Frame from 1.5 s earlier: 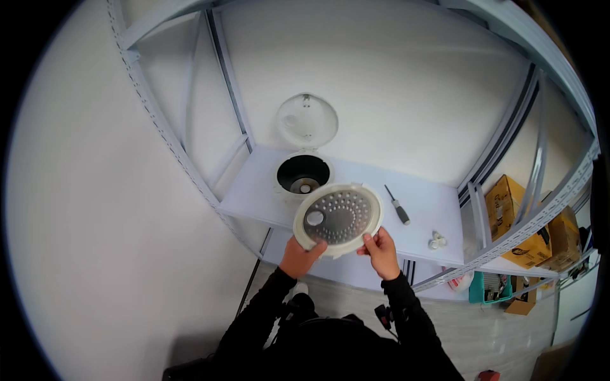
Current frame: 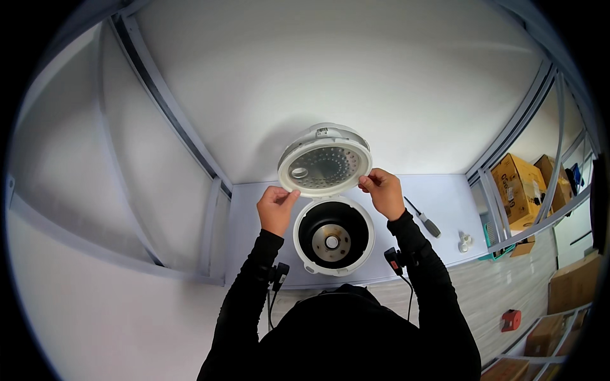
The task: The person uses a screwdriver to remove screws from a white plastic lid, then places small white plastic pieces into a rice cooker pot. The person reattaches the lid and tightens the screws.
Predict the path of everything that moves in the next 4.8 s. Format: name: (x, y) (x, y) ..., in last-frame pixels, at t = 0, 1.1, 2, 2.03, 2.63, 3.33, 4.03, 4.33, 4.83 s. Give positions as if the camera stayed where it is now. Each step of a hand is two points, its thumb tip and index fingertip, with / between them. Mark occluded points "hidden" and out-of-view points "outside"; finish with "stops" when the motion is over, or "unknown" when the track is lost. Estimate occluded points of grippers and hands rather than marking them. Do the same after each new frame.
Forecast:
white plastic valve cap: (463, 248) (463, 248) (463, 248) (463, 248) (462, 247) (461, 246) (462, 230) (465, 224) (498, 215)
white plastic valve cylinder: (464, 237) (464, 237) (464, 237) (464, 237) (464, 237) (464, 237) (459, 234) (474, 220) (512, 219)
left hand: (296, 192)/(287, 193) (295, 192)/(288, 195) (292, 205)/(287, 208) (294, 206)/(289, 209) (411, 219)/(408, 217) (454, 256)/(455, 241) (457, 238)/(452, 225) (458, 232)/(453, 217) (487, 223)/(485, 201)
right hand: (361, 177)/(361, 179) (359, 175)/(366, 177) (371, 195)/(375, 191) (372, 196)/(376, 192) (445, 222)/(445, 220) (466, 247)/(469, 238) (454, 242)/(454, 229) (465, 226)/(468, 216) (500, 226)/(507, 209)

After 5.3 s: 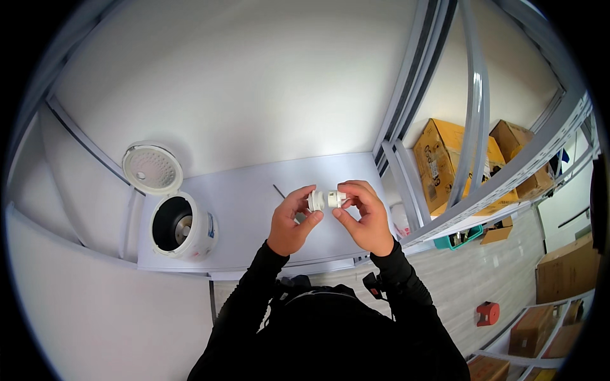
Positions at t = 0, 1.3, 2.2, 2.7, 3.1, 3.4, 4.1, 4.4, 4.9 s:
white plastic valve cap: (315, 200) (318, 217) (324, 219) (324, 218) (325, 218) (323, 223) (258, 247) (200, 273) (126, 293)
white plastic valve cylinder: (335, 199) (330, 217) (330, 219) (330, 218) (329, 220) (326, 226) (269, 241) (219, 265) (147, 283)
translucent silicone sleeve: hidden hidden hidden hidden hidden (363, 230) (332, 225) (246, 255) (196, 254)
left hand: (319, 214)/(312, 187) (321, 229)/(316, 202) (324, 232)/(321, 205) (324, 232)/(322, 205) (323, 224)/(322, 211) (321, 227)/(319, 216) (281, 247)/(267, 233) (234, 269)/(221, 256) (160, 293)/(146, 277)
right hand: (335, 211)/(339, 188) (332, 228)/(330, 208) (335, 230)/(333, 213) (332, 228)/(334, 211) (340, 224)/(350, 208) (361, 242)/(373, 224) (331, 229)/(329, 219) (249, 257)/(244, 250) (156, 289)/(151, 274)

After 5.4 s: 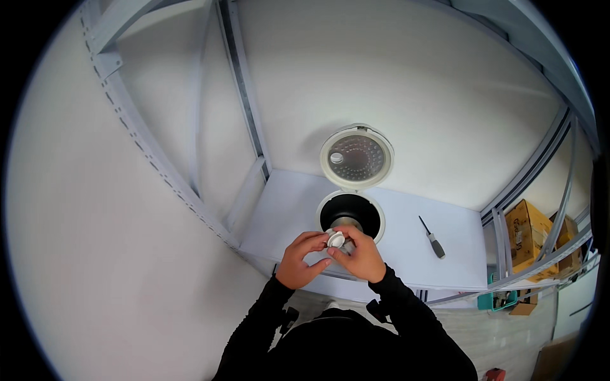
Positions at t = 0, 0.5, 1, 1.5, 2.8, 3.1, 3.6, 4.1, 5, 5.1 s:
white rice cooker: (351, 217) (351, 217) (351, 217) (357, 222) (378, 216) stops
white plastic valve cap: (335, 240) (353, 205) (319, 187) (306, 168) (320, 184) (323, 185) (325, 185) (325, 186) (321, 185) (320, 184)
white plastic valve cylinder: (339, 242) (359, 209) (326, 186) (313, 170) hidden hidden hidden hidden hidden hidden
translucent silicone sleeve: (349, 247) (369, 219) (342, 217) hidden hidden (346, 192) (351, 193) (348, 201) (342, 197) (342, 197)
left hand: (328, 261)/(328, 235) (334, 219)/(334, 202) (326, 195)/(326, 175) (311, 172)/(313, 159) (316, 185)/(327, 175) (318, 185)/(328, 173) (323, 189)/(329, 178) (323, 190)/(330, 180) (320, 195)/(327, 175) (324, 201)/(326, 174)
right hand: (331, 251)/(335, 229) (352, 219)/(362, 201) (326, 220)/(334, 197) (331, 251)/(330, 230) (350, 212)/(351, 187) (344, 203)/(350, 180) (347, 202)/(352, 183) (340, 209)/(347, 183) (334, 203)/(344, 184) (334, 204)/(342, 185)

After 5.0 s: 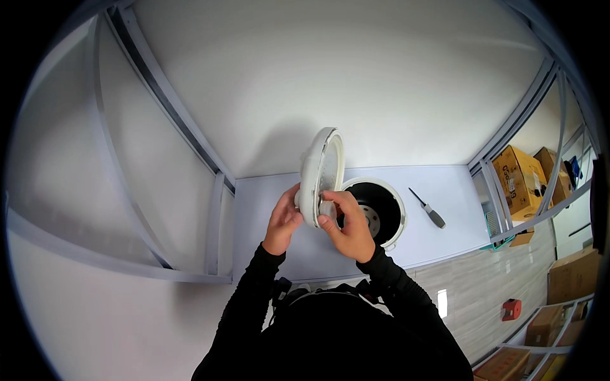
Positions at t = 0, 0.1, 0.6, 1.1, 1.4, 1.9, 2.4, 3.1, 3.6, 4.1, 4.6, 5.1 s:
gray-handled screwdriver: (429, 210) (429, 210) (429, 210) (429, 210) (429, 210) (429, 210) (429, 210) (423, 193) (403, 210) (386, 207) (383, 207) (408, 189)
white plastic valve cap: (297, 199) (296, 198) (292, 198) (292, 233) (311, 247) (314, 260) (359, 263) (400, 244) (371, 261) (354, 259) (354, 251) (365, 245)
white plastic valve cylinder: hidden hidden hidden (296, 236) (316, 248) hidden hidden hidden hidden hidden hidden hidden
translucent silicone sleeve: (327, 210) (327, 210) (328, 217) (335, 227) hidden hidden hidden hidden hidden hidden hidden hidden
left hand: (301, 214)/(300, 182) (308, 220)/(299, 183) (290, 205)/(296, 181) (283, 224)/(293, 222) (303, 234)/(314, 236) (328, 262)/(328, 251) (371, 266)/(370, 262) (404, 240)/(403, 237) (377, 254)/(375, 251) (364, 252)/(359, 249) (365, 247)/(360, 243) (376, 241)/(371, 237)
right hand: (320, 219)/(325, 194) (320, 221)/(323, 196) (321, 224)/(319, 202) (327, 238)/(327, 205) (323, 263)/(327, 243) (329, 275)/(333, 260) (422, 214)/(428, 206) (431, 201)/(434, 188) (405, 214)/(405, 196) (383, 210)/(384, 196) (381, 211)/(383, 195) (411, 201)/(415, 190)

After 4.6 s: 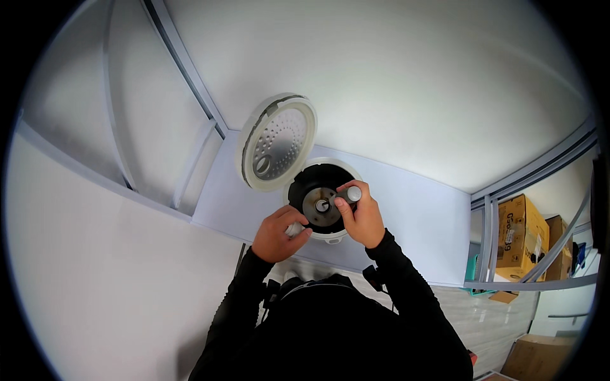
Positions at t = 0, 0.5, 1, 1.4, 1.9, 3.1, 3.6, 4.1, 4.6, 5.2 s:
gray-handled screwdriver: (342, 197) (383, 189) (374, 211) (365, 217) stops
white plastic valve cap: (294, 230) (308, 228) (346, 233) (375, 240) (382, 237) (357, 275) (435, 285) (459, 273) (436, 262) (432, 262)
white plastic valve cylinder: hidden hidden hidden hidden (390, 239) (368, 280) (445, 289) (468, 278) (446, 267) (441, 270)
translucent silicone sleeve: hidden hidden hidden hidden hidden (393, 304) (469, 300) (491, 287) hidden hidden
left hand: (307, 230)/(303, 224) (321, 229)/(316, 222) (355, 233)/(353, 227) (379, 240)/(378, 232) (385, 242)/(385, 223) (361, 284)/(365, 259) (428, 295)/(441, 273) (452, 282)/(458, 261) (431, 268)/(438, 254) (427, 269)/(433, 254)
right hand: (338, 200)/(347, 184) (382, 204)/(390, 194) (368, 226)/(369, 218) (365, 241)/(366, 224) (381, 238)/(385, 219) (372, 289)/(387, 274) (442, 285)/(445, 276) (462, 278)/(464, 269) (439, 268)/(442, 262) (435, 274)/(437, 263)

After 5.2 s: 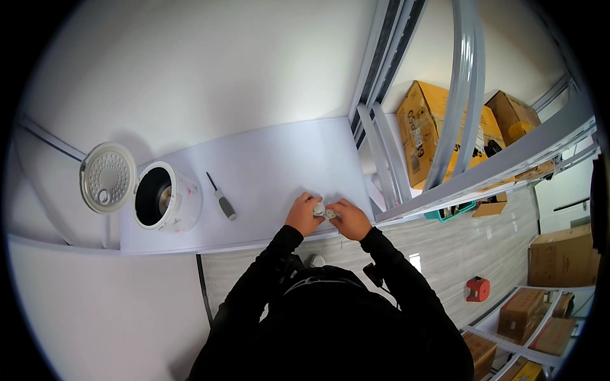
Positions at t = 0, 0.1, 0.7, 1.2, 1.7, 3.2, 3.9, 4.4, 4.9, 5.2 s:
round dimpled inner lid with white rim: (109, 177) (109, 177) (109, 177) (109, 177) (109, 177) (109, 177) (109, 177) (113, 172) (103, 206) (112, 225)
white rice cooker: (165, 197) (165, 197) (165, 197) (165, 197) (165, 197) (140, 216) (112, 226) stops
translucent silicone sleeve: hidden hidden (337, 198) (336, 203) hidden (319, 206) stops
left hand: (321, 219)/(320, 200) (322, 219)/(320, 199) (319, 220)/(318, 201) (319, 221)/(316, 199) (306, 204)/(299, 184) (150, 207)/(149, 193) (136, 198)/(122, 183) (134, 195)/(122, 180) (115, 207)/(117, 189) (115, 227)/(127, 208)
right hand: (332, 221)/(329, 207) (332, 220)/(329, 205) (341, 209)/(334, 190) (344, 210)/(334, 189) (337, 199)/(326, 176) (177, 218)/(180, 198) (158, 192)/(163, 159) (156, 182)/(161, 156) (156, 196)/(149, 187) (183, 203)/(172, 198)

